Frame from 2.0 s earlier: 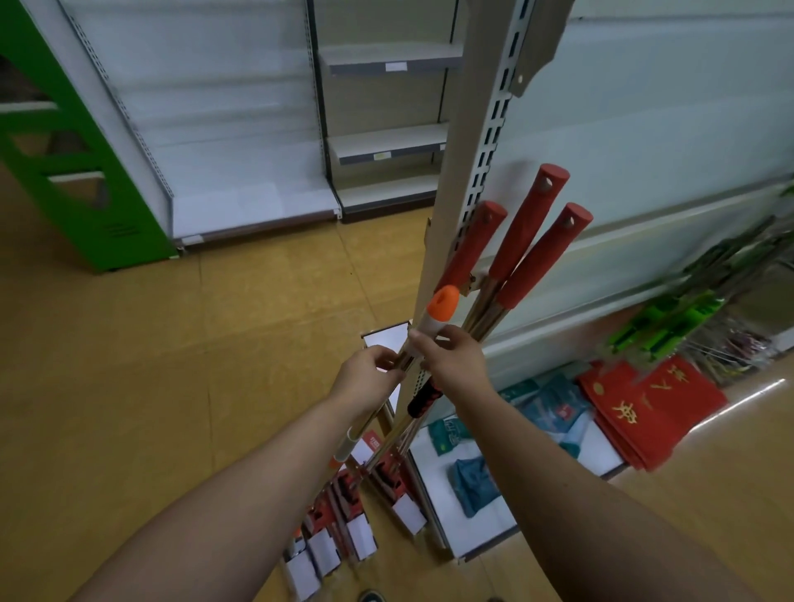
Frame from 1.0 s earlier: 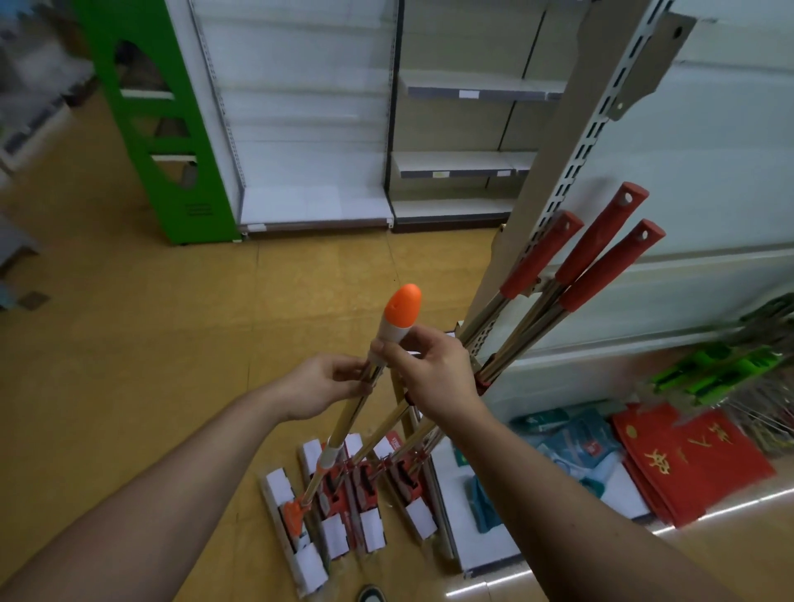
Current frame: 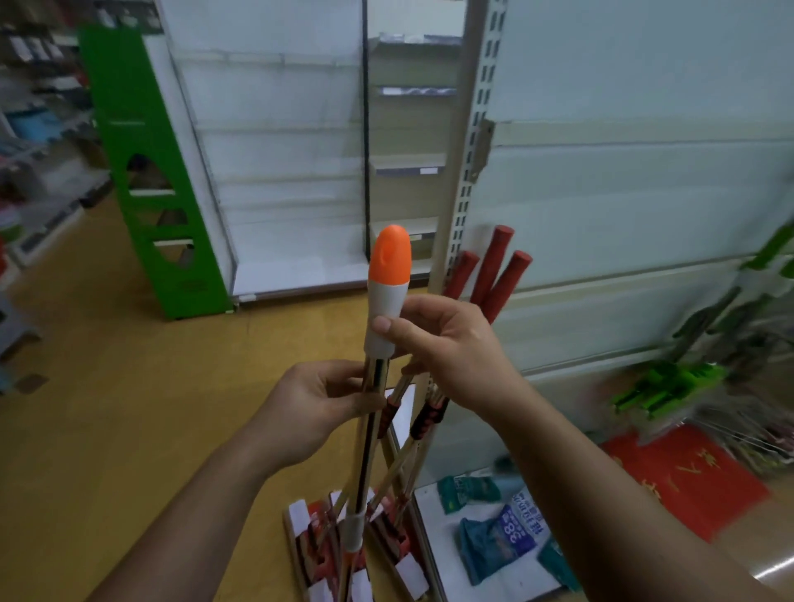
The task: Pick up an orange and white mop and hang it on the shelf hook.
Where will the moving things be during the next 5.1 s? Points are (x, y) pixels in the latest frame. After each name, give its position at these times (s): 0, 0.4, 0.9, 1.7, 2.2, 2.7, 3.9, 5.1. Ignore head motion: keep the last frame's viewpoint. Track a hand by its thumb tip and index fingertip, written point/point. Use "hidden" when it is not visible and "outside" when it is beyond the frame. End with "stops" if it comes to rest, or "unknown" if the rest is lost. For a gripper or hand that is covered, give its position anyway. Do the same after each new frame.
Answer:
orange and white mop: (354, 524) (527, 598) outside outside outside outside outside (737, 238)
left hand: (379, 399)/(390, 377) (601, 455)/(612, 433) outside outside outside outside outside outside
right hand: (380, 318)/(376, 315) (656, 357)/(630, 358) outside outside outside outside outside outside

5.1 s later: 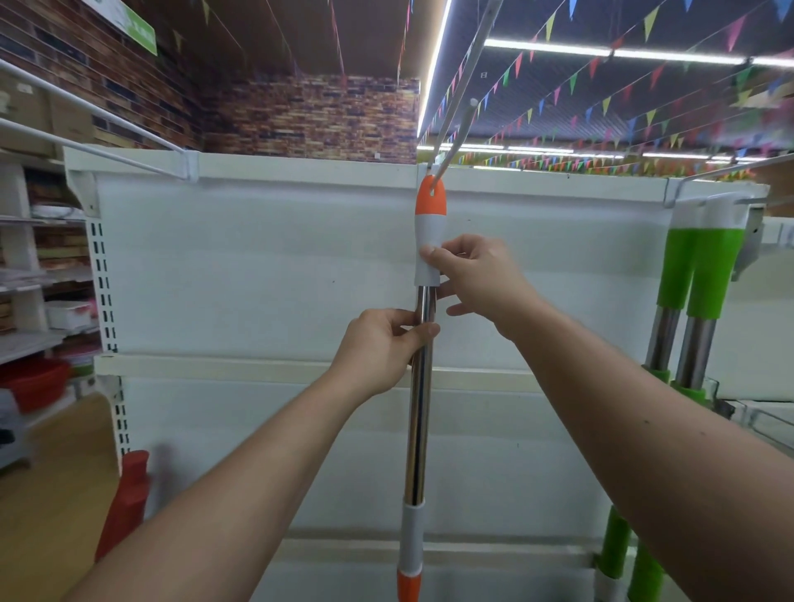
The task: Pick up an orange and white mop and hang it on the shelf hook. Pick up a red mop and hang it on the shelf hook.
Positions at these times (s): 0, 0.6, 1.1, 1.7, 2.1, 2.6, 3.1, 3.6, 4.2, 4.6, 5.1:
left hand: (436, 320)/(430, 330) (432, 318)/(424, 319) (429, 345)/(427, 346) (345, 599)/(331, 580) outside outside outside outside (39, 576)/(55, 571) (70, 574)/(98, 566) (54, 580)/(81, 573)
right hand: (422, 241)/(430, 258) (421, 246)/(431, 260) (429, 322)/(440, 331) (413, 528)/(417, 539) outside outside outside outside (57, 555)/(95, 559) (85, 525)/(110, 531) (57, 525)/(97, 521)

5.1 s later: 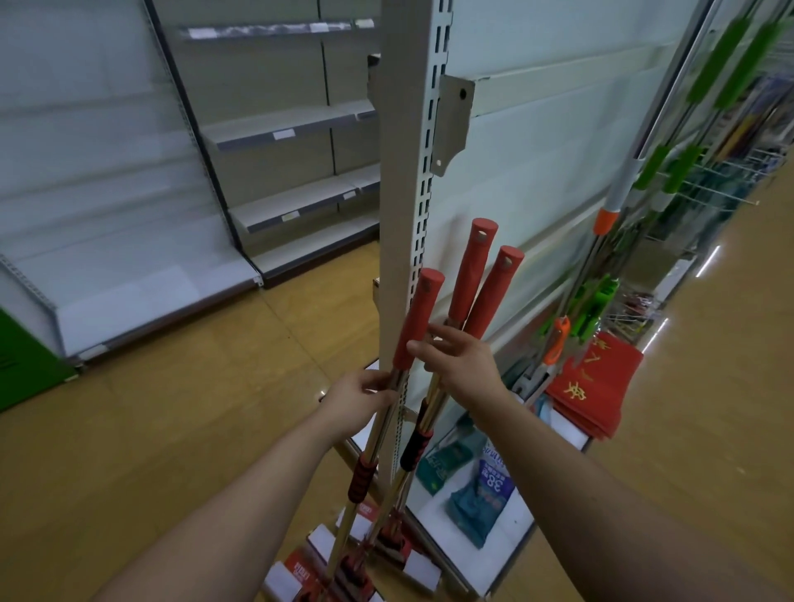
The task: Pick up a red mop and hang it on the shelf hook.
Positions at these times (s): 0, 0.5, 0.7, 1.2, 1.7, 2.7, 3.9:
red-handled mop: (361, 480) (339, 510) (330, 526) (314, 551) (324, 583) outside (721, 323)
left hand: (394, 390)/(397, 377) (363, 428)/(374, 417) (347, 453)/(362, 443) (320, 476)/(339, 458) (343, 509)/(364, 493) outside outside
right hand: (409, 340)/(418, 322) (365, 379)/(366, 366) (348, 403)/(352, 382) (316, 423)/(319, 394) (347, 445)/(339, 405) unknown

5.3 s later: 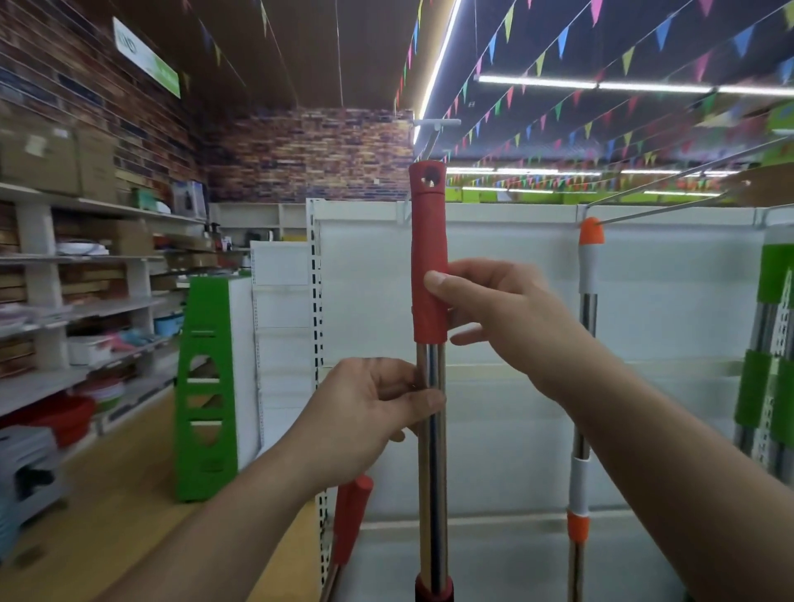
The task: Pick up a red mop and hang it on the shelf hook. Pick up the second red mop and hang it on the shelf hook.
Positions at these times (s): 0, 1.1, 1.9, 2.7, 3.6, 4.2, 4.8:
red-handled mop: (433, 546) (413, 511) (407, 476) (411, 475) (414, 481) (398, 482) (398, 482)
red-handled mop: (351, 515) (351, 515) (351, 515) (351, 515) (351, 515) (351, 515) outside
left hand: (436, 392)/(441, 394) (420, 350)/(422, 352) (413, 335)/(409, 346) (411, 353)/(406, 351) (343, 536)/(344, 532) (314, 542)/(317, 540) (313, 549)/(318, 545)
right hand: (431, 274)/(418, 287) (412, 277)/(407, 286) (404, 274)/(406, 289) (417, 336)/(419, 340) (412, 463)/(412, 467) (351, 503)/(370, 502) (334, 515)/(353, 511)

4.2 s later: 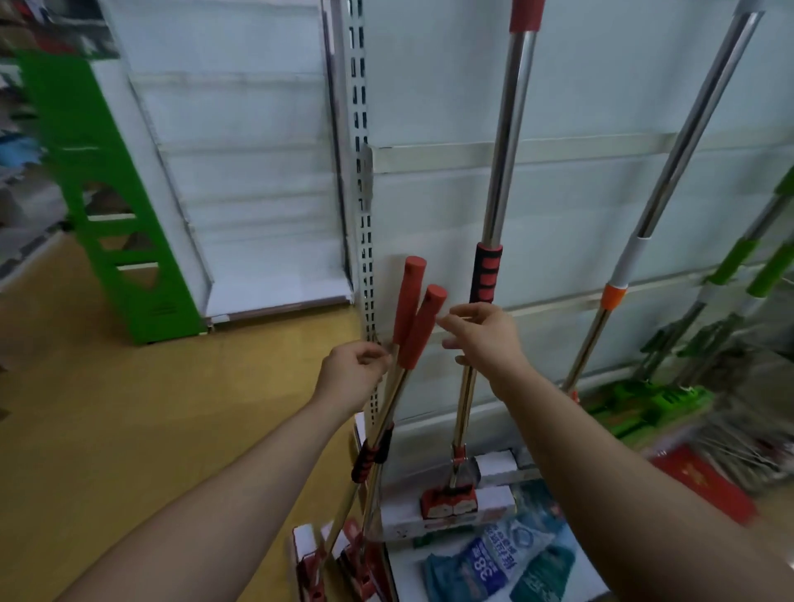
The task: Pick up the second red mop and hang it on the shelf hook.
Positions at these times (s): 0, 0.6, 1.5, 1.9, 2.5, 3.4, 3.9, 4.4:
red-handled mop: (363, 463) (362, 463) (335, 470) (312, 481) (286, 507) (326, 516) (426, 547) (548, 557)
left hand: (389, 356)/(390, 354) (383, 362)/(382, 358) (354, 392)/(364, 379) (316, 398)/(328, 385) (277, 389)/(280, 378) (318, 368)/(320, 347) (496, 355)/(493, 327) (740, 359)/(704, 339)
right hand: (438, 314)/(449, 311) (408, 329)/(420, 322) (352, 330)/(365, 330) (306, 334)/(321, 332) (256, 305)/(271, 297) (276, 200)/(281, 205) (551, 86)/(505, 126) outside

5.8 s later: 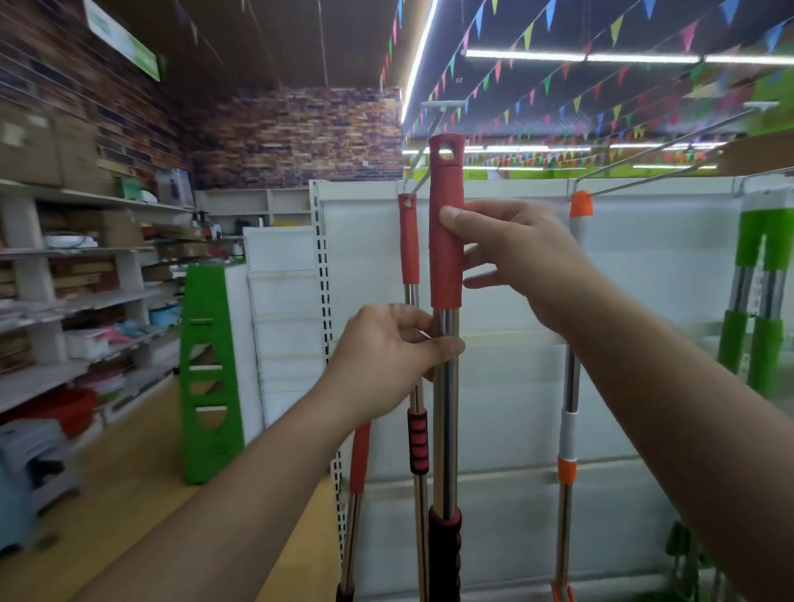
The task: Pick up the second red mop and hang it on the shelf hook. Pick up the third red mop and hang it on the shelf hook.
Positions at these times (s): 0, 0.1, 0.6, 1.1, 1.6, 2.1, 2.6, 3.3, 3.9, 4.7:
red-handled mop: (444, 549) (448, 545) (453, 525) (438, 514) (422, 472) (424, 458) (426, 445) stops
left hand: (459, 341)/(449, 339) (460, 337)/(449, 337) (453, 325)/(444, 331) (440, 324)/(431, 329) (429, 314)/(423, 320) (423, 305)/(418, 313) (424, 303)/(418, 309) (419, 360)/(410, 349) (407, 449)/(400, 436) (315, 497)/(315, 492)
right hand: (444, 215)/(432, 230) (444, 214)/(432, 229) (435, 213)/(427, 233) (423, 227)/(418, 243) (413, 231)/(418, 239) (411, 231)/(415, 238) (412, 233)/(427, 253) (429, 304)/(430, 313) (427, 399)/(427, 404) (353, 451)/(367, 450)

